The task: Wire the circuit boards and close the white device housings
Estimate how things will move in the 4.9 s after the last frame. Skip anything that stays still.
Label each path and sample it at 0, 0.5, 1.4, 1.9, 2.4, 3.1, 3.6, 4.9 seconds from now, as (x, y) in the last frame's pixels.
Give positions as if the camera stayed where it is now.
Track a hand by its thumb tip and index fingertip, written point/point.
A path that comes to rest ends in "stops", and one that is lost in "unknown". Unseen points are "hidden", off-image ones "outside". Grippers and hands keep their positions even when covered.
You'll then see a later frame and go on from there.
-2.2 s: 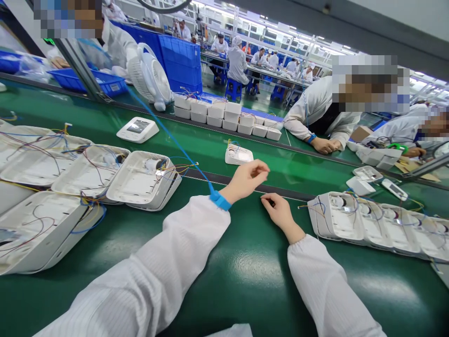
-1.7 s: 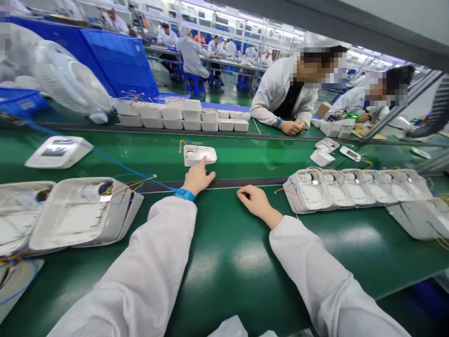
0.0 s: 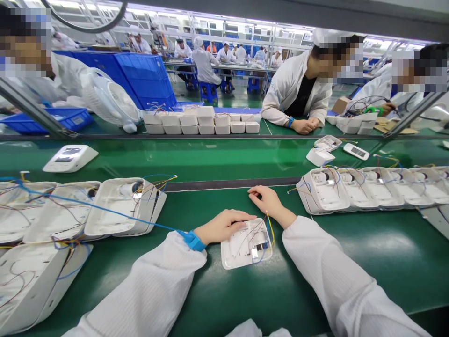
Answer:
white housing base with wires: (320, 156) (320, 156) (320, 156) (320, 156) (320, 156) (320, 156) (273, 158) (210, 243)
left hand: (248, 224)/(258, 220) (250, 224)/(255, 225) (251, 224)/(254, 225) (251, 225)/(254, 226) (250, 225)/(254, 226) (251, 224)/(253, 226) (251, 224)/(253, 226) (227, 250)/(231, 202)
right hand: (251, 195)/(248, 194) (251, 195)/(248, 194) (251, 195)/(248, 194) (251, 195)/(248, 194) (251, 195)/(248, 194) (251, 195)/(248, 194) (268, 171)/(270, 158) (230, 198)/(237, 209)

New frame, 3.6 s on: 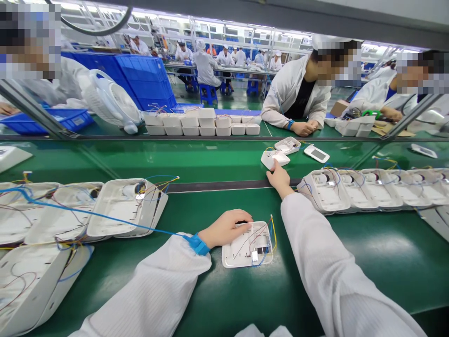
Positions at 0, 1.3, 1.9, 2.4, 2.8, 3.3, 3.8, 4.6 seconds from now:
white housing base with wires: (275, 159) (215, 243) (189, 243) (86, 281) (87, 272) stops
white housing base with wires: (288, 146) (288, 146) (288, 146) (288, 146) (288, 146) (288, 146) (288, 146) (232, 147)
white display cover with circuit board: (316, 154) (316, 154) (316, 154) (316, 154) (316, 154) (316, 154) (316, 154) (265, 150)
left hand: (253, 225)/(255, 227) (230, 250)/(233, 202) (207, 254)/(198, 217) (115, 291)/(110, 271) (101, 284)/(88, 297) (245, 237)/(248, 229) (253, 235)/(257, 229) (237, 153)/(233, 154)
right hand: (269, 172)/(272, 160) (233, 199)/(239, 210) (228, 203)/(228, 202) (229, 203)/(228, 202) (230, 204)/(228, 202) (237, 193)/(234, 194) (259, 164)/(264, 160) (266, 164)/(261, 153)

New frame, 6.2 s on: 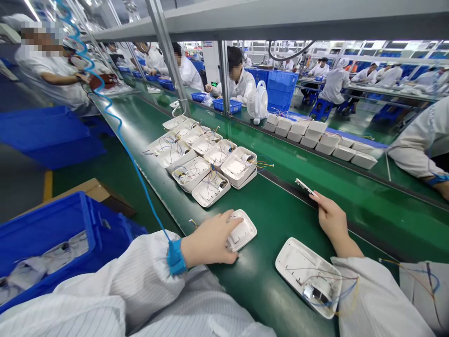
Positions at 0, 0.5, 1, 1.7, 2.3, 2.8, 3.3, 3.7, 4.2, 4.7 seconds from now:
white housing base with wires: (238, 230) (212, 184) (212, 185) (213, 185) (213, 184) (212, 185) (208, 187) stops
white display cover with circuit board: (305, 187) (307, 188) (302, 186) (303, 187) (298, 185) (299, 187) (294, 185) (277, 183) (302, 205) (295, 224)
left hand: (234, 257)/(241, 223) (214, 197)/(215, 182) (212, 194)/(218, 183) (216, 197)/(217, 182) (215, 198)/(219, 186) (213, 201)/(217, 186) (231, 220)/(238, 213) (305, 213)/(305, 196) (302, 212)/(312, 211) (298, 231)/(311, 230)
right hand: (321, 204)/(310, 197) (320, 204)/(309, 197) (320, 205)/(308, 197) (320, 205)/(308, 197) (319, 205)/(307, 198) (319, 205)/(307, 198) (324, 202)/(317, 194) (319, 210)/(322, 200) (367, 262)/(338, 264) (319, 250)/(315, 251)

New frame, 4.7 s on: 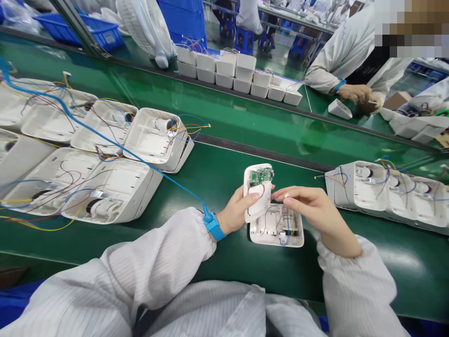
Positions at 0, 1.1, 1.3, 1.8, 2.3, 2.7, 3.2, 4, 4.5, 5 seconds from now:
white display cover with circuit board: (257, 191) (264, 196) (264, 197) (270, 201) (270, 202) (270, 202) (271, 202) (270, 204) (271, 203) (278, 195)
left hand: (261, 194)/(271, 185) (267, 211)/(273, 188) (267, 208)/(274, 189) (272, 219)/(279, 193) (272, 222)/(279, 198) (272, 221)/(279, 203) (274, 220)/(277, 210) (273, 219)/(279, 213) (274, 220)/(281, 209) (282, 226)/(276, 188)
right hand: (283, 203)/(279, 204) (283, 193)/(281, 195) (281, 195)/(279, 195) (274, 208)/(279, 214) (274, 208)/(280, 215) (274, 208)/(279, 215) (275, 206)/(280, 215) (277, 205)/(282, 186) (276, 205)/(283, 183) (274, 209)/(269, 216)

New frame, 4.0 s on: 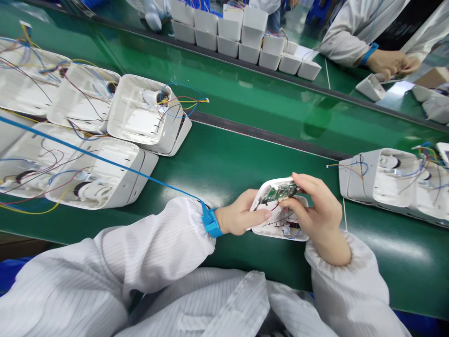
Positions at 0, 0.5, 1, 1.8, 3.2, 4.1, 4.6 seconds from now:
white display cover with circuit board: (275, 196) (276, 194) (285, 185) (278, 194) (273, 187) (279, 190) (280, 189)
left hand: (277, 213)/(284, 205) (278, 215)/(287, 201) (287, 219)/(283, 176) (277, 234)/(284, 173) (270, 222)/(280, 178) (275, 224)/(283, 176) (277, 223)/(287, 184)
right hand: (282, 197)/(290, 176) (282, 197)/(292, 172) (279, 201)/(272, 207) (276, 201)/(274, 202) (275, 195)/(272, 195) (271, 195)/(271, 195) (283, 239)/(277, 246)

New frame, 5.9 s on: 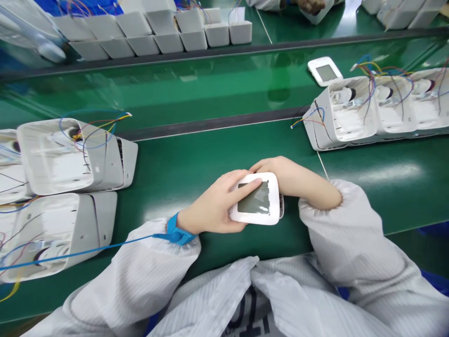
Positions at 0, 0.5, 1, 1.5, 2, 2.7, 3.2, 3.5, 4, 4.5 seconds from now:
white housing base with wires: (258, 208) (258, 208) (244, 186) (233, 178) (234, 179) (226, 169) (227, 168) (223, 168) (215, 174) (220, 177)
white display cover with circuit board: (255, 198) (257, 199) (248, 183) (243, 192) (245, 196) (240, 185) (241, 185) (230, 164) stops
left hand: (247, 218)/(265, 181) (256, 233)/(265, 182) (252, 201)/(248, 168) (234, 185)/(238, 169) (237, 190)/(240, 172) (227, 176)/(230, 165) (228, 180)/(232, 164) (198, 161)/(214, 152) (238, 193)/(208, 148) (243, 194)/(219, 162)
right hand: (259, 184)/(256, 189) (237, 172)/(235, 171) (246, 153)/(253, 134) (244, 166)/(241, 153) (244, 167)/(244, 164) (245, 161)/(243, 144) (242, 165)/(242, 153) (246, 159)/(239, 143) (233, 188)/(229, 166) (236, 185)/(229, 165)

